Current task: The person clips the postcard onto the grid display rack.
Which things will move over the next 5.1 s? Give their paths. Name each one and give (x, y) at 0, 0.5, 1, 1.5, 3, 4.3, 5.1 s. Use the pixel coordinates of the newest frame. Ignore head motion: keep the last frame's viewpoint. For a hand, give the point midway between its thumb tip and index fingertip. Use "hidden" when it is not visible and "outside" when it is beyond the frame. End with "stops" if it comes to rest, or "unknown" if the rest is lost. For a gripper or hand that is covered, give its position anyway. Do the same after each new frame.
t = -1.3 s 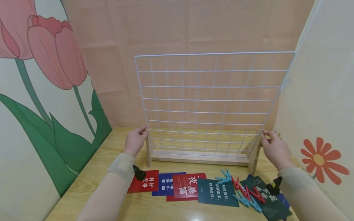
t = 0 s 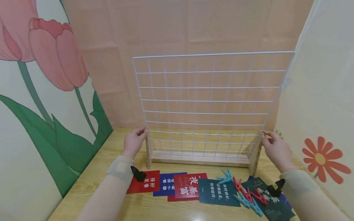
red postcard reading 好事将至: (144, 183) (144, 183) (144, 183) (144, 183) (147, 182) (147, 183) (138, 188)
light blue clothespin: (223, 180) (223, 180) (223, 180) (223, 180) (222, 178) hidden (220, 173)
left hand: (154, 129) (153, 130) (151, 136) (148, 142) (162, 176) (158, 178) (150, 175)
right hand: (269, 133) (268, 133) (270, 134) (270, 136) (229, 180) (225, 185) (223, 179)

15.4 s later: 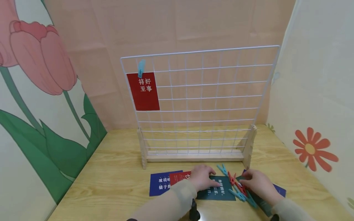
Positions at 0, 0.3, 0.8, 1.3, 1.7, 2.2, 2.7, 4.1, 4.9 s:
dark green postcard with three lines of text: (216, 188) (215, 188) (207, 189) (208, 190) (207, 191) (207, 191) (207, 191) (208, 172) (191, 155)
red clothespin: (241, 187) (241, 187) (241, 188) (241, 188) (240, 189) (240, 189) hidden (234, 166) (226, 160)
left hand: (225, 179) (223, 181) (215, 181) (222, 182) (221, 183) (220, 183) (221, 182) (208, 155) (187, 143)
right hand: (247, 179) (247, 180) (246, 181) (243, 180) (241, 180) (243, 181) (242, 182) (240, 161) (236, 154)

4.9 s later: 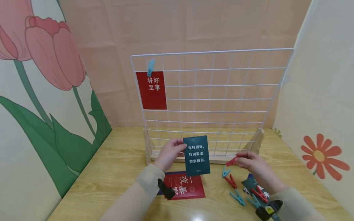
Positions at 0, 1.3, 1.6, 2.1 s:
dark green postcard with three lines of text: (197, 156) (182, 121) (181, 113) (181, 100)
red clothespin: (232, 162) (211, 110) (208, 100) (200, 81)
left hand: (193, 144) (177, 109) (175, 100) (173, 88)
right hand: (242, 156) (222, 106) (218, 95) (212, 77)

